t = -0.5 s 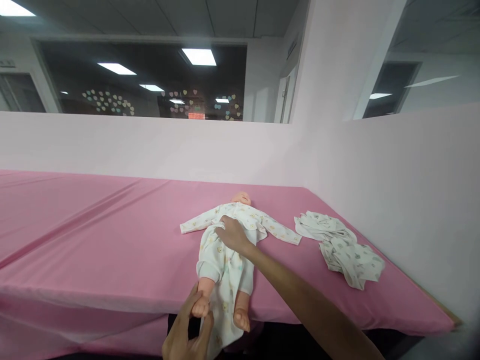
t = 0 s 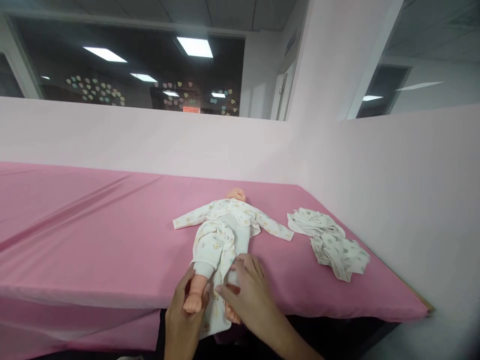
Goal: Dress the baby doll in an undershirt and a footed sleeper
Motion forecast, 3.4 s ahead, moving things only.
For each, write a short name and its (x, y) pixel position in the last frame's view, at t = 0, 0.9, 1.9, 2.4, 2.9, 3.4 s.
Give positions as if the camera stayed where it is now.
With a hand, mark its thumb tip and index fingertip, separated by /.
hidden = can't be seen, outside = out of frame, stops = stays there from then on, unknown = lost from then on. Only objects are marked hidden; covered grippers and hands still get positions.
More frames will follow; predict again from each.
white printed baby pants: (216, 255) (220, 259) (236, 258) (243, 258) stops
left hand: (201, 285)/(191, 269) (192, 263)/(186, 253) (218, 241)/(216, 224) (234, 233)/(225, 229) (241, 227)/(248, 226) (228, 229)/(234, 236)
right hand: (221, 285)/(229, 275) (237, 244)/(238, 250) unknown

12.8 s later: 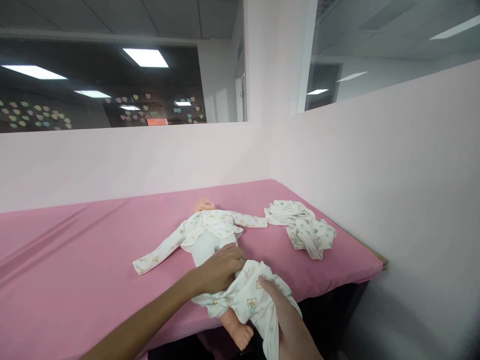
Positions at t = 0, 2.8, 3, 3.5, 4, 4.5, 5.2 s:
white printed baby pants: (250, 294) (241, 287) (240, 280) (244, 283) (241, 281) (237, 276) (232, 274)
left hand: (238, 272)/(239, 279) (238, 301)/(251, 280) (236, 292)/(247, 273) (232, 278)/(232, 283) (233, 263)/(234, 256) (208, 254)/(208, 254) (192, 246)/(194, 252)
right hand: (259, 279)/(254, 279) (250, 301)/(247, 309) (252, 298)/(242, 291) (258, 264)/(252, 258) (234, 249)/(234, 256) (229, 244)/(230, 241) (240, 242)/(246, 240)

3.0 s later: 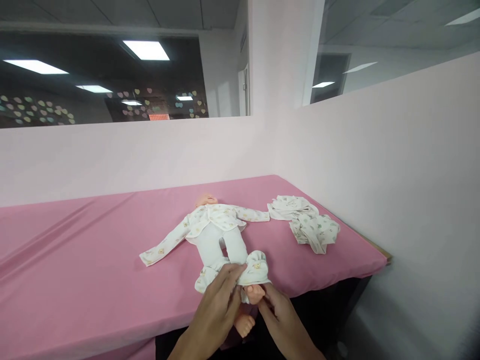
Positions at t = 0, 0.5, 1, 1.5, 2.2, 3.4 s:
white printed baby pants: (244, 273) (248, 277) (245, 274) (241, 270) (236, 268) (231, 261)
left hand: (240, 284)/(251, 266) (236, 271)/(235, 276) (237, 257)/(238, 250) (212, 248)/(212, 248) (196, 240)/(198, 246) (192, 211)/(197, 212)
right hand: (256, 290)/(246, 284) (262, 258)/(256, 252) (238, 243)/(237, 250) (233, 238)/(234, 236) (243, 237)/(250, 235) (237, 224)/(239, 228)

